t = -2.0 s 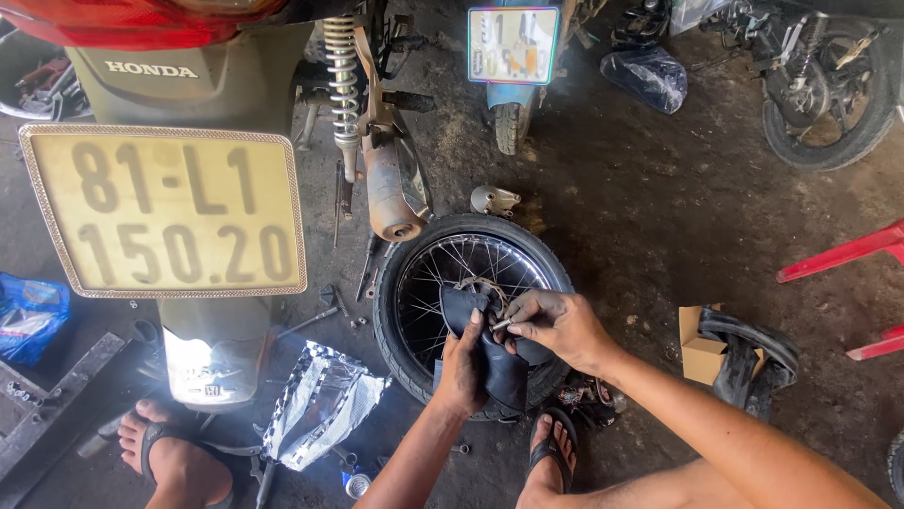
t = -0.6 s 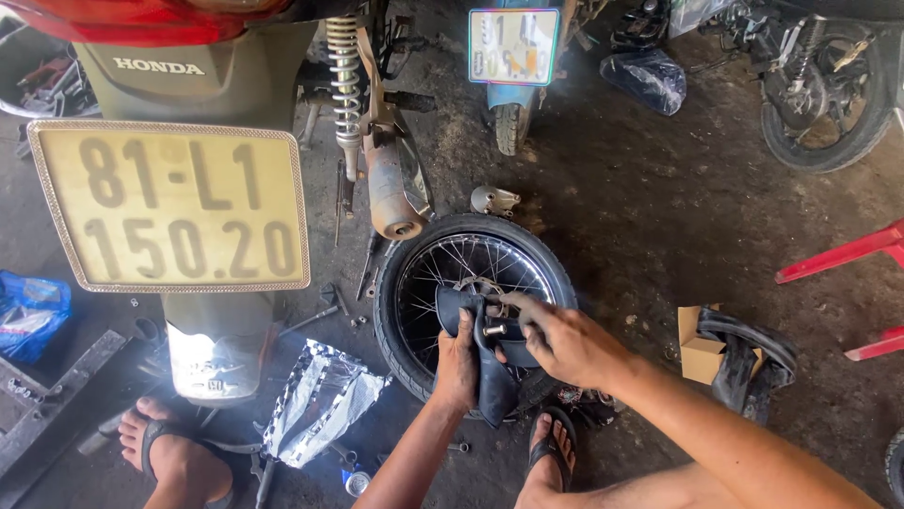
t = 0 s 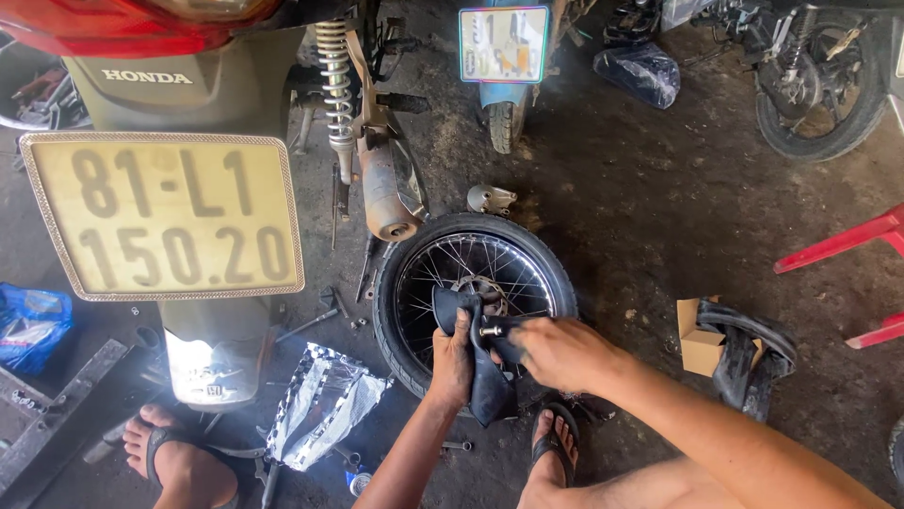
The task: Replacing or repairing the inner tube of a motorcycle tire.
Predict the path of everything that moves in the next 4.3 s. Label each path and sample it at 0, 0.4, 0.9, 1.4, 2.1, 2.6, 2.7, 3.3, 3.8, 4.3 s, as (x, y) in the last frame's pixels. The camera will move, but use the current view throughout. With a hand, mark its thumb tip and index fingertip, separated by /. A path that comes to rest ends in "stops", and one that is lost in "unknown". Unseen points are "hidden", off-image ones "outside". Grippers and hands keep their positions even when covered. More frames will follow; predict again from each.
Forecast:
left hand: (461, 310)/(489, 313) (462, 310)/(490, 312) (462, 313)/(490, 314) (466, 315)/(491, 323) (471, 318)/(492, 317) (477, 325)/(494, 329) (476, 323)/(494, 330) (477, 327)/(497, 327) (474, 325)/(492, 337) (461, 316)/(481, 326)
right hand: (526, 348)/(506, 320) (522, 339)/(493, 306) (523, 348)/(499, 320) (528, 345)/(505, 319) (515, 345)/(499, 327) (524, 347)/(505, 342) (521, 353)/(505, 347) (517, 356)/(505, 344) (516, 361)/(504, 337) (476, 349)/(486, 348)

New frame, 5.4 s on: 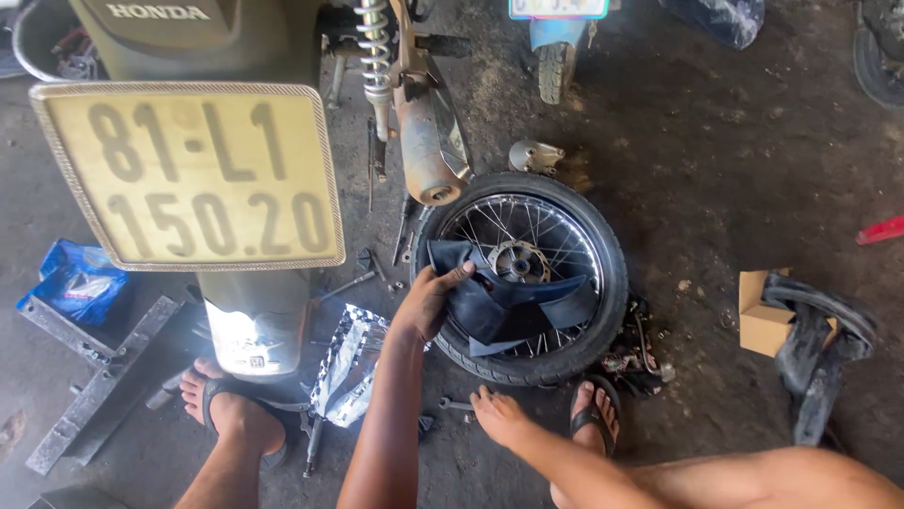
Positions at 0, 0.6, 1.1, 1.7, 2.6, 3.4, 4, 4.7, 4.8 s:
new black inner tube: (506, 300) (500, 298) (506, 323) (511, 319) (501, 283) (509, 297) (505, 335) (508, 302) (507, 302)
small steel wrench: (459, 406) (477, 428) (531, 335) (538, 312) (540, 315) (511, 330) (541, 325) (506, 325) (502, 318)
left hand: (468, 265)/(469, 266) (455, 260)/(471, 258) (492, 268)/(506, 302) (502, 275)/(514, 301) (527, 313)/(510, 309) (468, 278)/(486, 291) (519, 292)/(513, 320) (476, 267)/(492, 288) (472, 266)/(487, 287)
right hand: (479, 406)/(481, 394) (492, 423)/(501, 432) (532, 324)/(524, 315) (529, 312)/(537, 289) (549, 331)/(552, 327) (499, 329)/(506, 356) (537, 318)/(542, 293) (505, 317)/(523, 331) (501, 320)/(516, 341)

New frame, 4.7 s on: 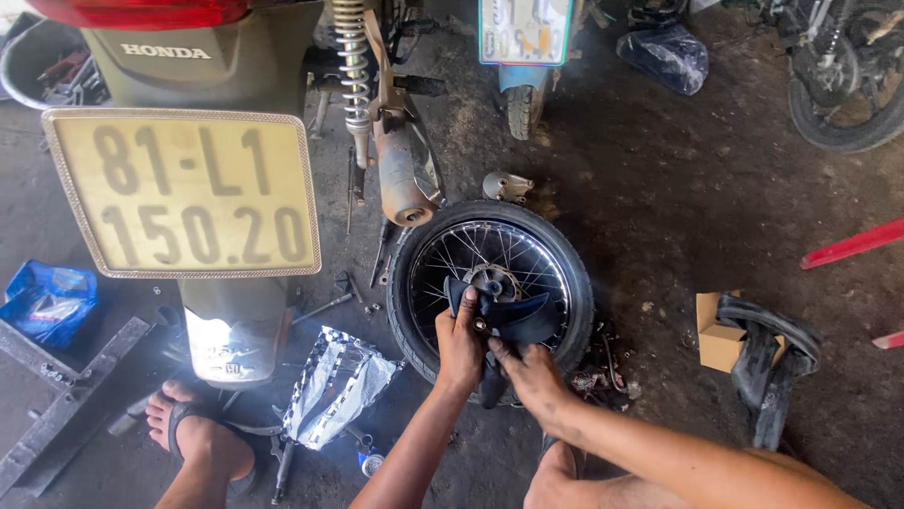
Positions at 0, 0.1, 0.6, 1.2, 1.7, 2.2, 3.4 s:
new black inner tube: (497, 325) (496, 324) (495, 317) (601, 323) (560, 229) (501, 294) (501, 294)
small steel wrench: (492, 335) (485, 327) (513, 312) (763, 240) (705, 213) (567, 382) (466, 407)
checkered foil tube wrapper: (339, 387) (339, 387) (339, 387) (339, 387) (339, 387) (339, 387) (417, 484)
left hand: (466, 288)/(481, 309) (463, 288)/(477, 308) (464, 271)/(481, 282) (431, 268)/(453, 255) (466, 212)/(464, 210) (385, 338)/(377, 333) (453, 502)/(468, 481)
right hand: (494, 338)/(512, 352) (490, 340)/(505, 362) (510, 350)/(503, 315) (738, 276)/(752, 278) (692, 221)/(703, 244) (568, 388)/(568, 378) (478, 402)/(481, 395)

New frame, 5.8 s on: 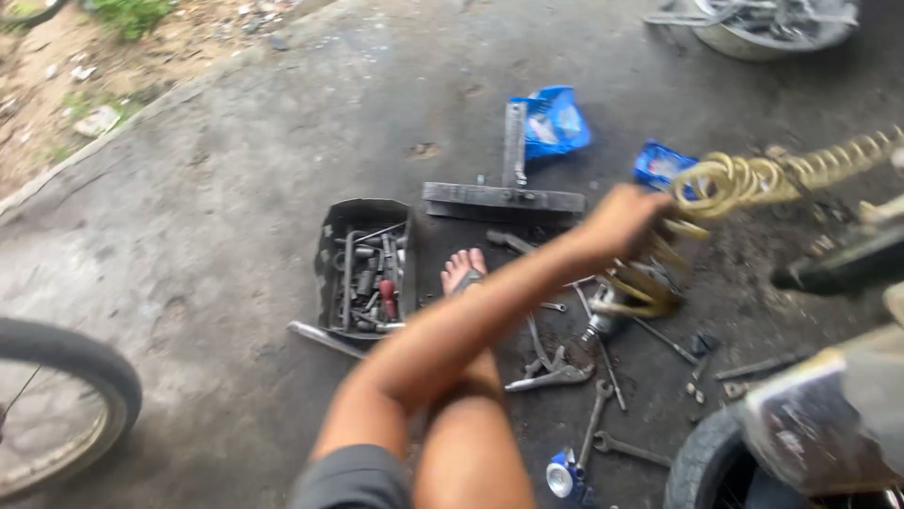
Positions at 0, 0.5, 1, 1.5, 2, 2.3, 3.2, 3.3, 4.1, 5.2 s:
yellow coiled air hose: (713, 191) (759, 317) (719, 354) (761, 367) (710, 358) (683, 354) outside outside outside (897, 478)
left hand: (670, 217)/(671, 231) (752, 352)/(744, 356) (737, 390)/(752, 347) (697, 430)/(694, 416) (600, 368)/(602, 346) (640, 439)/(636, 411) outside outside outside outside

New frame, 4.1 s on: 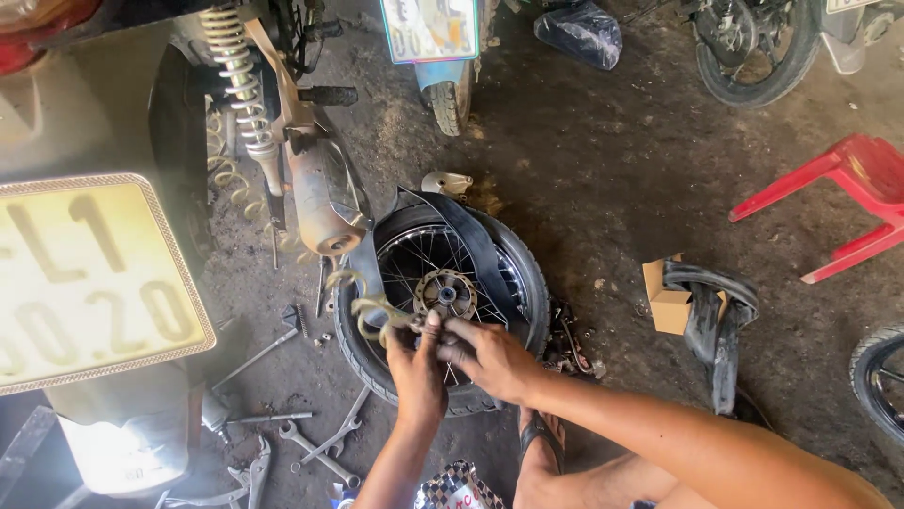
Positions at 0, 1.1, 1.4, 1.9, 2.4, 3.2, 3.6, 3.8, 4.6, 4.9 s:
new black inner tube: (435, 269) (435, 269) (435, 269) (440, 302) (438, 299) (435, 294) (428, 283) stops
yellow coiled air hose: (356, 297) (344, 336) (353, 318) (357, 332) (355, 337) (362, 303) (366, 297) stops
small metal air nozzle: (446, 336) hidden hidden (454, 488) (449, 362) (488, 320) (479, 325) stops
left hand: (425, 317)/(419, 315) (405, 353)/(477, 359) (423, 320)/(481, 324) (471, 349)/(466, 373) (475, 351)/(473, 359) (455, 331)/(453, 320) (469, 332)/(466, 325) (470, 330)/(464, 330) stops
right hand: (442, 357)/(439, 322) (428, 409)/(428, 390) (425, 408)/(427, 390) (465, 508)/(442, 480) (466, 403)/(446, 375) (494, 330)/(490, 331) (488, 326)/(490, 305) stops

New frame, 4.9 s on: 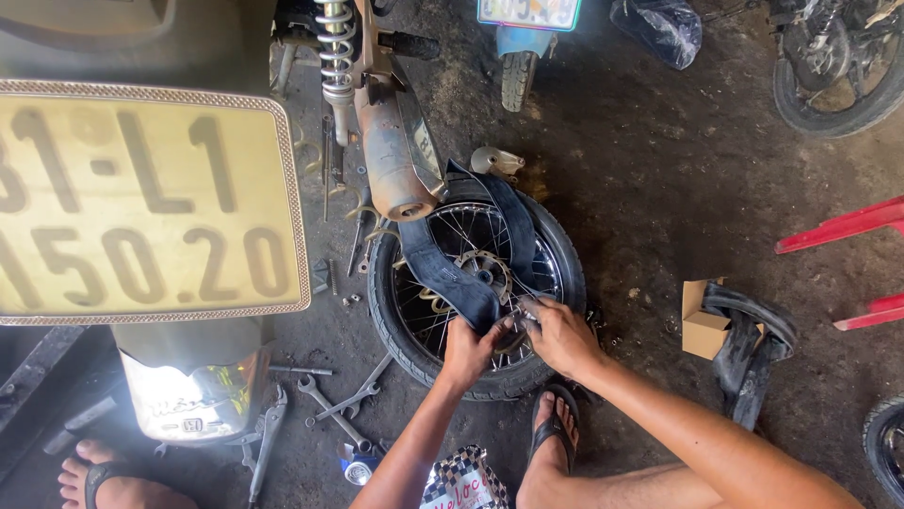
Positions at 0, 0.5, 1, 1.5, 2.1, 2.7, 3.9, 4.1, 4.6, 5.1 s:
new black inner tube: (473, 262) (480, 265) (491, 262) (487, 282) (472, 299) (472, 299) (475, 281) (537, 238) (707, 248) (728, 262)
yellow coiled air hose: (398, 266) (398, 266) (397, 263) (385, 270) (368, 369) (384, 393) (396, 323) (379, 298) (282, 259) (316, 306)
small metal air nozzle: (521, 320) (523, 323) (523, 318) (453, 399) hidden hidden hidden hidden hidden hidden
left hand: (507, 321)/(498, 321) (511, 328)/(499, 328) (511, 323)/(500, 324) (457, 364)/(439, 376) (298, 354)/(388, 352) (337, 369)/(306, 349) (411, 387)/(384, 356) (376, 367)/(364, 354) (242, 375)/(231, 373) (394, 313)/(389, 299)
right hand: (523, 321)/(520, 295) (528, 328)/(525, 305) (529, 327)/(529, 310) (468, 426)/(447, 389) (347, 417)/(352, 404) (327, 443)/(329, 435) (444, 300)/(448, 305) (543, 194)/(542, 207) (805, 185)/(778, 194) (749, 336)/(746, 310)

